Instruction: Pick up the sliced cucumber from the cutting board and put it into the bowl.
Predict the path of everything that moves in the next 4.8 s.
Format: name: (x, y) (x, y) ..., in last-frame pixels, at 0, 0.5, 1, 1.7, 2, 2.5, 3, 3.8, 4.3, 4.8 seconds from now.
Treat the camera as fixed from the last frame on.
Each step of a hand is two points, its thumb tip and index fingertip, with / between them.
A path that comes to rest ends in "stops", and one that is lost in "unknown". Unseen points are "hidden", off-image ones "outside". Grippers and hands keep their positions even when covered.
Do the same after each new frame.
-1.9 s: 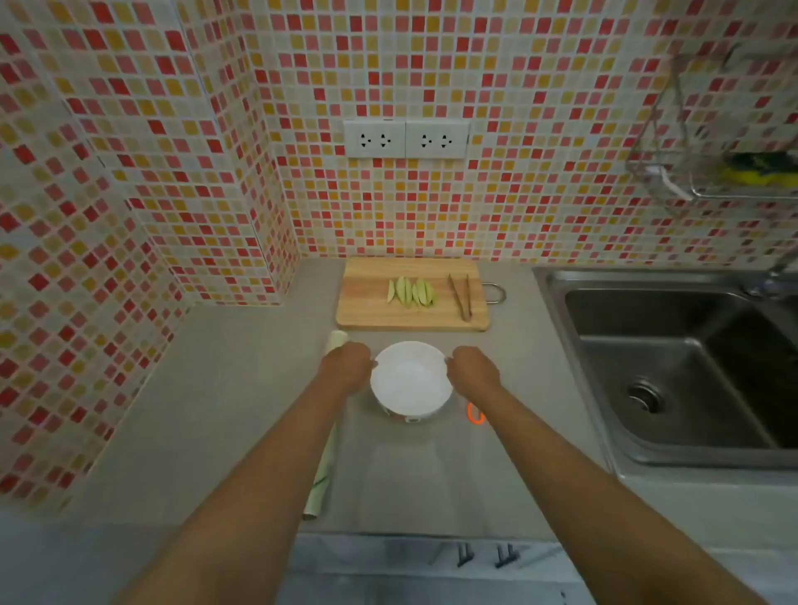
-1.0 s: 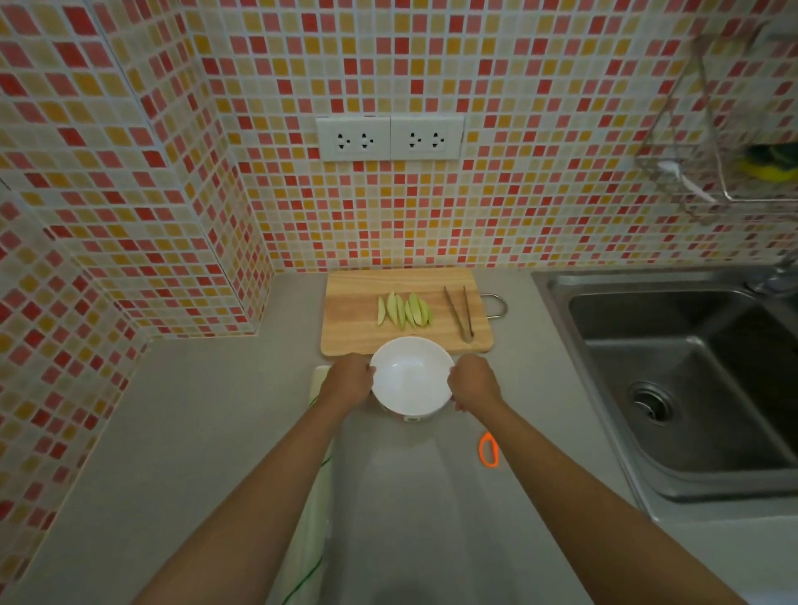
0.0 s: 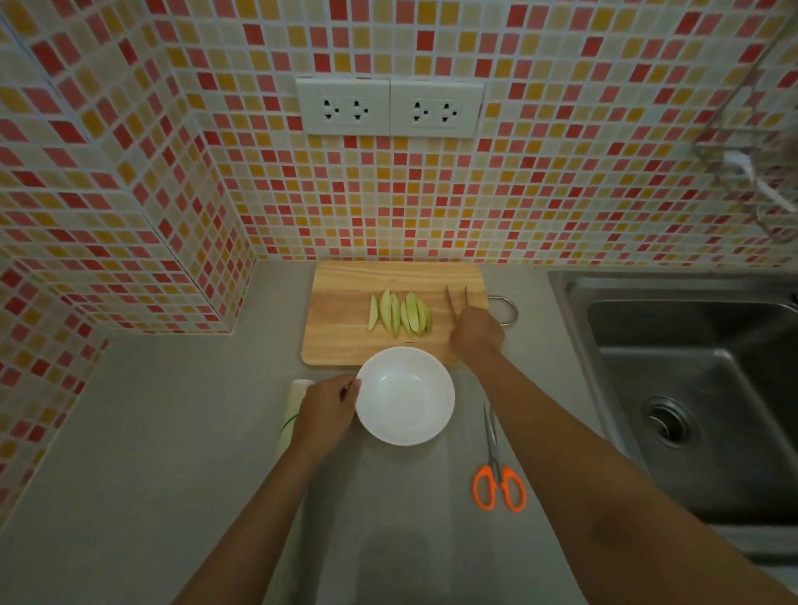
metal tongs: (459, 307) (445, 321) (434, 318) (435, 321) (434, 357) (441, 340) (426, 320) (425, 329) (418, 323) (425, 412)
cucumber slice: (429, 318) (429, 318) (426, 316) (427, 305) (418, 349) (419, 412) stops
cucumber slice: (423, 314) (423, 314) (423, 314) (423, 314) (423, 314) (423, 314) (420, 317) (379, 429) stops
pair of cucumber slices: (413, 312) (413, 312) (413, 312) (413, 312) (413, 312) (413, 312) (413, 312) (413, 312) (412, 309) (406, 378)
right hand: (465, 330)/(463, 315) (449, 328)/(454, 343) (443, 334)/(444, 343) (447, 339)/(448, 347) (451, 381)/(467, 400) (448, 353)/(458, 372) (442, 338)/(433, 347) (432, 342)/(436, 354) (427, 341)/(422, 347) (438, 434)/(454, 458)

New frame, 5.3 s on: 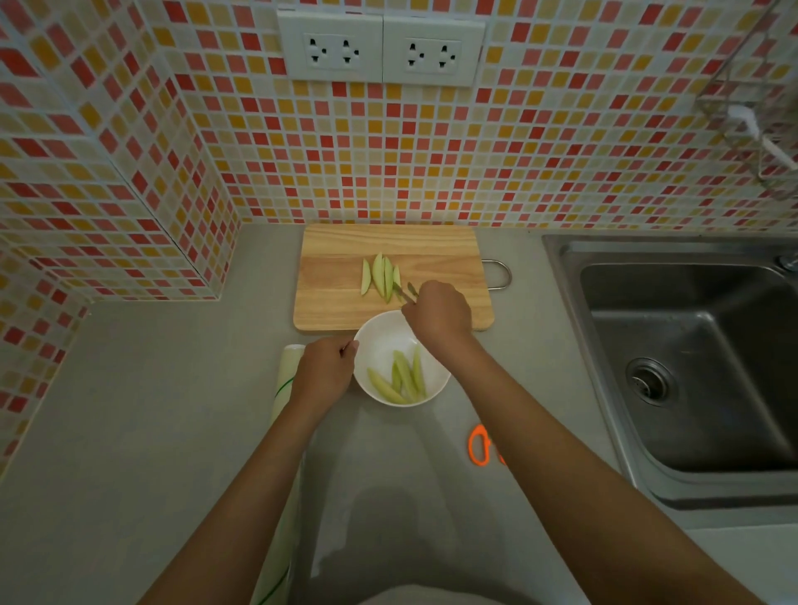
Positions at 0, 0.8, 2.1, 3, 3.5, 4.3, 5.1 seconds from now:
metal tongs: (408, 294) (426, 337) (393, 287) (413, 371) (365, 274) (416, 376) (452, 273)
cucumber slice: (378, 274) (378, 274) (378, 274) (396, 343) hidden hidden hidden
cucumber slice: (365, 277) (365, 277) (365, 277) (365, 277) (358, 270) (395, 361) hidden
right hand: (416, 305)/(422, 315) (430, 347)/(441, 375) (398, 299)/(407, 309) (425, 382)/(438, 405) (377, 282)/(378, 290) (423, 389)/(431, 407) (444, 289)/(465, 291)

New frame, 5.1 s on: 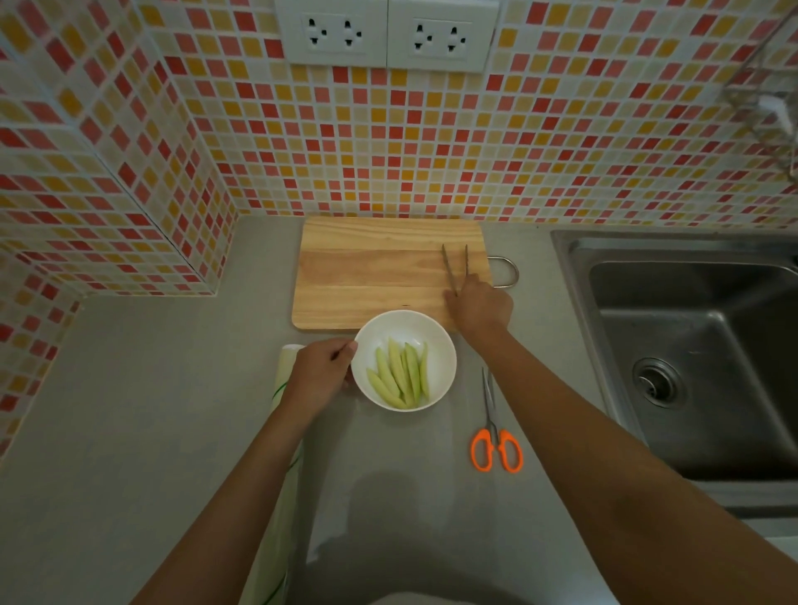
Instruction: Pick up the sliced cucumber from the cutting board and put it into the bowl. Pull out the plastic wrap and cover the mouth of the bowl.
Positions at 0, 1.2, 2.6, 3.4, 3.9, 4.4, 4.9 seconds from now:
white bowl: (403, 361) (405, 436) (407, 521) stops
metal tongs: (458, 273) (461, 313) stops
roll of plastic wrap with green stripes: (288, 484) (288, 484) (316, 428) (341, 446) (347, 453) (357, 449) (368, 445)
left hand: (350, 341)/(358, 362) (349, 420)/(364, 409) (300, 336)/(321, 381) (327, 350)/(337, 388) (334, 360)/(338, 406) (348, 355)/(360, 382) (354, 354)/(379, 381)
right hand: (449, 288)/(470, 290) (469, 432)/(453, 443) (325, 373)/(330, 383) (349, 404)/(353, 407) (380, 398)/(384, 411) (384, 388)/(386, 411) (390, 366)/(395, 392)

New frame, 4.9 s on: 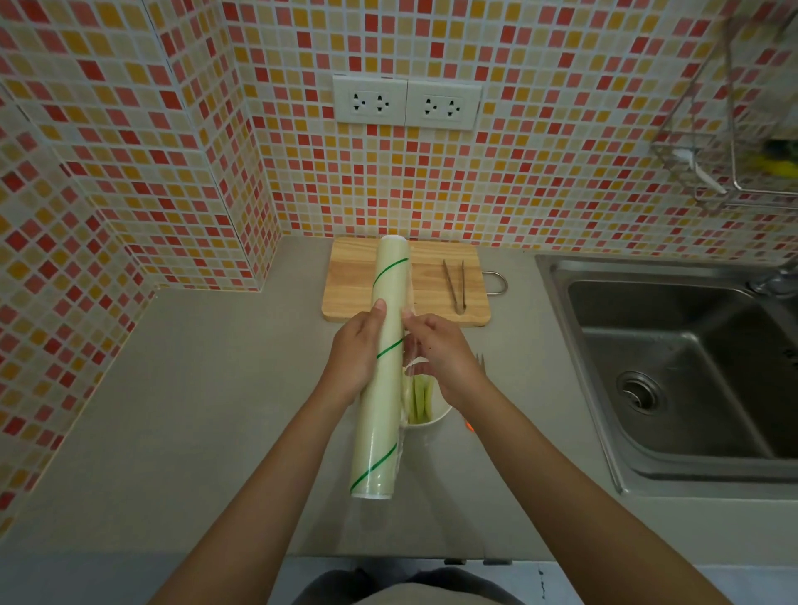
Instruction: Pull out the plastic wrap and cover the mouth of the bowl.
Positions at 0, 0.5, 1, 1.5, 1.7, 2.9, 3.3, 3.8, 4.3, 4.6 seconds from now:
roll of plastic wrap with green stripes: (385, 363) (383, 372) (375, 358) (369, 319) (370, 312) (390, 372) (383, 375) (371, 368) (362, 370) (358, 370)
left hand: (378, 298)/(394, 329) (375, 305)/(399, 332) (364, 293)/(386, 328) (357, 260)/(375, 293) (355, 254)/(374, 286) (421, 332)/(408, 339) (416, 344)/(400, 343) (383, 334)/(385, 343) (381, 333)/(375, 346) (380, 344)/(370, 341)
right hand: (403, 312)/(405, 333) (412, 282)/(411, 299) (404, 282)/(403, 314) (396, 329)/(392, 355) (405, 321)/(405, 353) (449, 324)/(440, 341) (462, 331)/(453, 340) (480, 334)/(472, 343) (484, 337)/(477, 346) (488, 341)/(483, 350)

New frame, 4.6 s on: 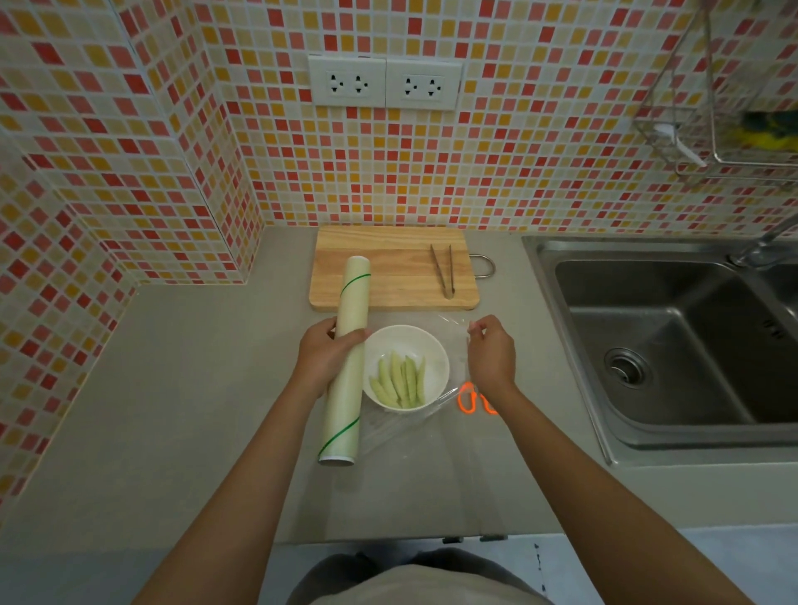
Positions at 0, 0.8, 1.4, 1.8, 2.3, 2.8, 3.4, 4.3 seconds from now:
white bowl: (407, 368) (407, 368) (407, 368) (407, 368) (407, 368) (399, 351) (397, 354) (399, 359)
roll of plastic wrap with green stripes: (348, 358) (337, 372) (340, 371) (340, 372) (340, 371) (342, 371) (335, 370) (328, 369)
left hand: (369, 331)/(359, 328) (353, 340)/(347, 338) (350, 340)/(348, 336) (349, 340)/(347, 336) (350, 340)/(347, 335) (348, 340)/(347, 336) (341, 334)/(340, 337) (329, 330)/(339, 346)
right hand: (477, 323)/(472, 332) (476, 335)/(474, 343) (459, 347)/(461, 357) (448, 355)/(442, 352) (466, 350)/(453, 340) (434, 334)/(423, 324) (436, 336)/(419, 333) (436, 337)/(420, 333)

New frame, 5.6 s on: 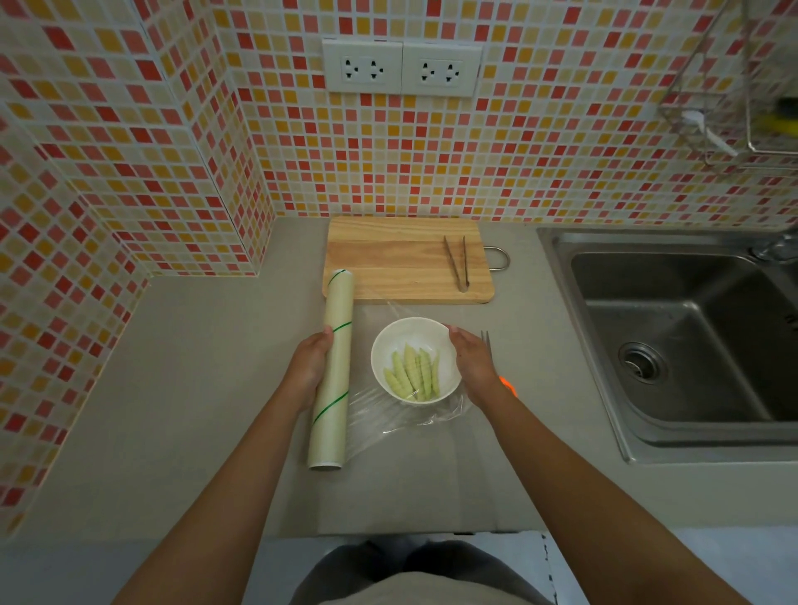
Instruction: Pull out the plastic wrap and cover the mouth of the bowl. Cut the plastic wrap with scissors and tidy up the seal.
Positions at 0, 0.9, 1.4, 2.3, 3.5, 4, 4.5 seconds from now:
orange-handled scissors: (500, 378) (493, 393) (505, 412) (343, 556) (310, 517) (306, 506) (299, 478)
left hand: (331, 328)/(344, 344) (332, 321)/(343, 339) (332, 319)/(342, 337) (335, 312)/(343, 334) (334, 313)/(344, 335) (331, 320)/(343, 339) (325, 325)/(335, 338)
right hand: (451, 331)/(436, 327) (491, 388)/(504, 394) (494, 397)/(502, 417) (358, 491)/(359, 533) (341, 442)/(344, 489) (345, 433)/(352, 483) (341, 414)/(350, 472)

